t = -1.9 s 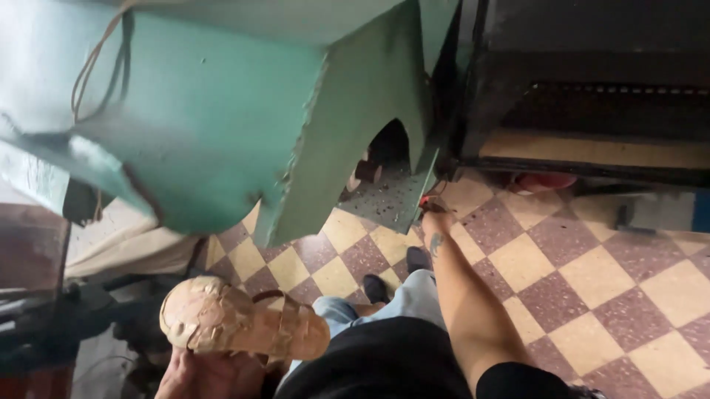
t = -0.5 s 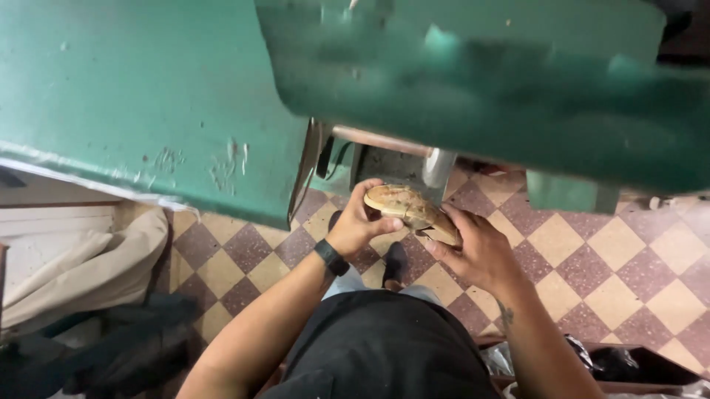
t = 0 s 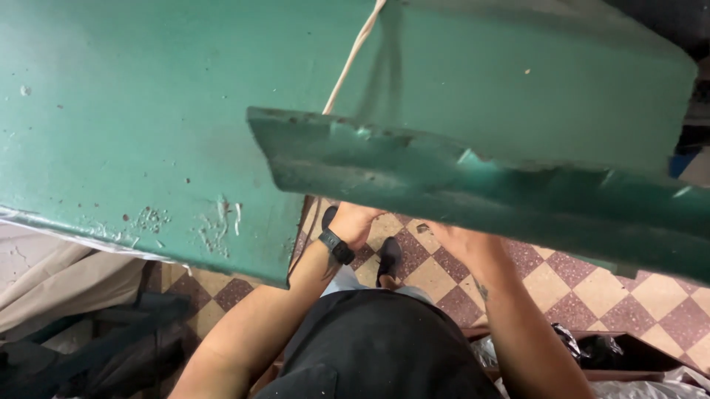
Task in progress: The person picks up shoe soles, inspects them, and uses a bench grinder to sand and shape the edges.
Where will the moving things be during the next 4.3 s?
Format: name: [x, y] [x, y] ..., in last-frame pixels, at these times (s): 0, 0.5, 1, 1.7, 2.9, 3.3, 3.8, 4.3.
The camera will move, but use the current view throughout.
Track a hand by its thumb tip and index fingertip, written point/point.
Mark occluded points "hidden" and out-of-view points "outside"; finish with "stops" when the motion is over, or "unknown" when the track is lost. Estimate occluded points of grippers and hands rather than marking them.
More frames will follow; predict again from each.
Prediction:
tan sandal with jeweled strap: [408, 209] [407, 197] [410, 197] [427, 197] [418, 192] [427, 199] [444, 213] [413, 202]
left hand: [395, 214]/[385, 189] [401, 200]/[383, 178] [404, 205]/[385, 181] [430, 203]/[402, 177] [436, 206]/[406, 167] [447, 213]/[411, 176] [470, 228]/[435, 187] [431, 214]/[403, 175]
right hand: [419, 211]/[435, 203] [423, 202]/[451, 189] [427, 206]/[449, 197] [434, 220]/[452, 231] [434, 214]/[441, 207] [441, 220]/[445, 209] [460, 232]/[463, 218] [419, 220]/[427, 192]

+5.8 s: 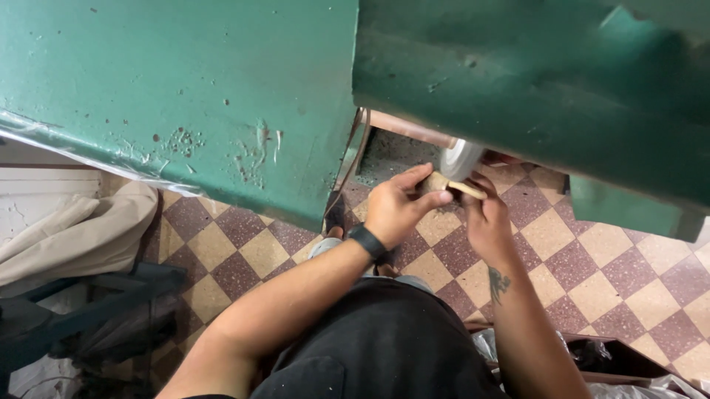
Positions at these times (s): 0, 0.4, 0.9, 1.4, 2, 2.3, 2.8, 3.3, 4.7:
tan sandal with jeweled strap: [449, 187] [429, 202] [411, 184] [420, 187] [423, 186] [442, 187] [453, 192] [429, 175] [468, 206]
left hand: [448, 196]/[426, 166] [402, 200]/[406, 187] [394, 194]/[394, 173] [409, 193]/[410, 182] [404, 190]/[402, 178] [426, 195]/[419, 185] [440, 200]/[418, 188] [412, 178]/[386, 139] [455, 201]/[437, 166]
right hand: [463, 188]/[456, 182] [461, 206]/[459, 176] [430, 188]/[448, 163] [431, 180]/[449, 164] [435, 179]/[452, 165] [467, 185]/[478, 177] [468, 210]/[486, 176] [449, 193]/[463, 183] [477, 225]/[488, 209]

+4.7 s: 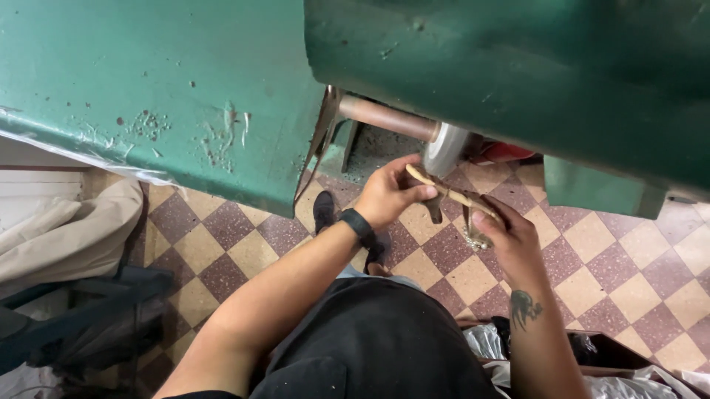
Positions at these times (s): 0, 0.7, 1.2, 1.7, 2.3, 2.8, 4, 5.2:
tan sandal with jeweled strap: [455, 199] [427, 196] [419, 199] [421, 200] [433, 211] [413, 225] [414, 233] [401, 244]
left hand: [441, 195]/[424, 161] [409, 173]/[415, 169] [416, 182]/[416, 179] [394, 190]/[409, 174] [417, 234]/[416, 204] [416, 239]/[411, 213] [417, 247]/[422, 224] [412, 242]/[412, 227]
right hand: [464, 218]/[474, 202] [438, 208]/[439, 196] [439, 207]/[434, 197] [447, 207]/[442, 192] [426, 232]/[422, 222] [415, 241]/[417, 239] [415, 247]/[419, 248] [412, 237]/[414, 240]

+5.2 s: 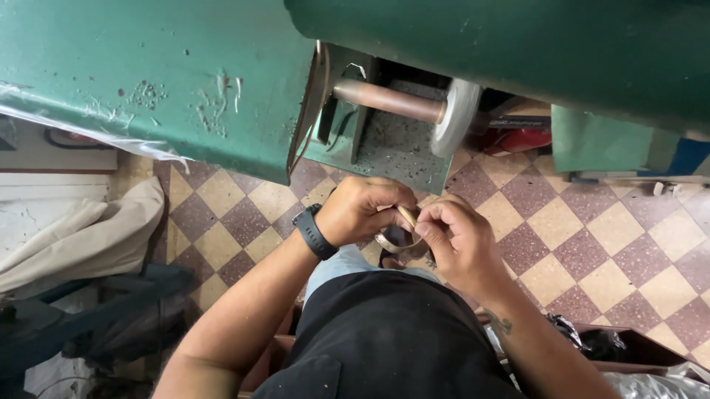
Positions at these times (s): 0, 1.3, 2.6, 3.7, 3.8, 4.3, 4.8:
tan sandal with jeweled strap: [406, 228] [426, 245] [422, 233] [441, 164] [442, 165] [457, 177] [452, 185]
left hand: [417, 226]/[417, 211] [423, 223]/[423, 213] [423, 212]/[429, 199] [427, 154]/[420, 130] [430, 154]/[422, 132] [452, 166]/[443, 146] [455, 188]/[436, 158]
right hand: [417, 220]/[420, 224] [438, 216]/[435, 219] [431, 214]/[435, 204] [474, 169]/[469, 157] [475, 170]/[470, 158] [493, 189]/[483, 174] [473, 197]/[474, 172]

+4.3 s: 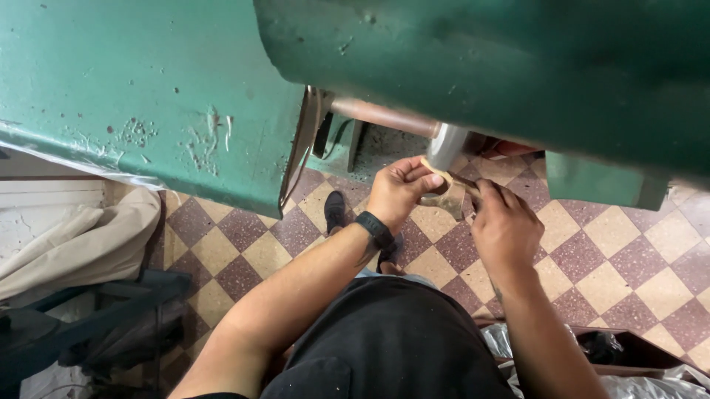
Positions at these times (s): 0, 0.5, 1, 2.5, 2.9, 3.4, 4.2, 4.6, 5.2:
tan sandal with jeweled strap: [453, 188] [448, 197] [426, 171] [417, 184] [416, 172] [405, 174] [421, 165] [430, 168] [458, 170]
left hand: [448, 178]/[439, 157] [451, 201]/[432, 170] [429, 183]/[417, 160] [403, 206]/[399, 174] [411, 190]/[403, 173] [389, 189]/[378, 174] [401, 177]/[401, 159] [406, 180]/[407, 164] [430, 181]/[428, 161]
right hand: [489, 200]/[479, 185] [469, 209]/[469, 183] [439, 186]/[429, 170] [441, 196]/[454, 164] [433, 170]/[440, 159] [418, 182]/[424, 159] [423, 176]/[437, 152] [431, 174]/[446, 153] [458, 173]/[478, 157]

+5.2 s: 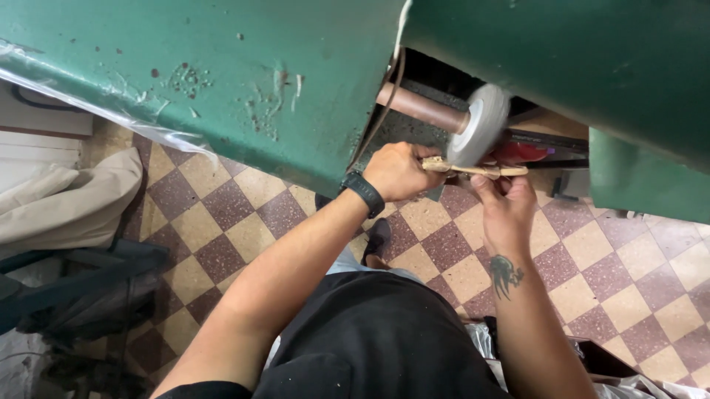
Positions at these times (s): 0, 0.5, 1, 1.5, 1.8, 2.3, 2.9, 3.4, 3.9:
tan sandal with jeweled strap: [472, 170] [467, 164] [483, 176] [449, 170] [440, 163] [433, 161] [482, 178] [459, 196] [429, 184]
left hand: [443, 177]/[442, 157] [435, 172]/[433, 149] [450, 191]/[442, 162] [426, 190]/[417, 148] [417, 185]/[404, 148] [413, 175]/[401, 150] [452, 208]/[443, 158] [418, 220]/[410, 164] [427, 203]/[407, 151]
right hand: [470, 173]/[492, 159] [463, 169]/[487, 154] [480, 181]/[514, 162] [455, 185]/[479, 158] [444, 175]/[462, 153] [441, 170]/[457, 153] [498, 184]/[519, 167] [503, 214]/[521, 188] [471, 213]/[483, 194]

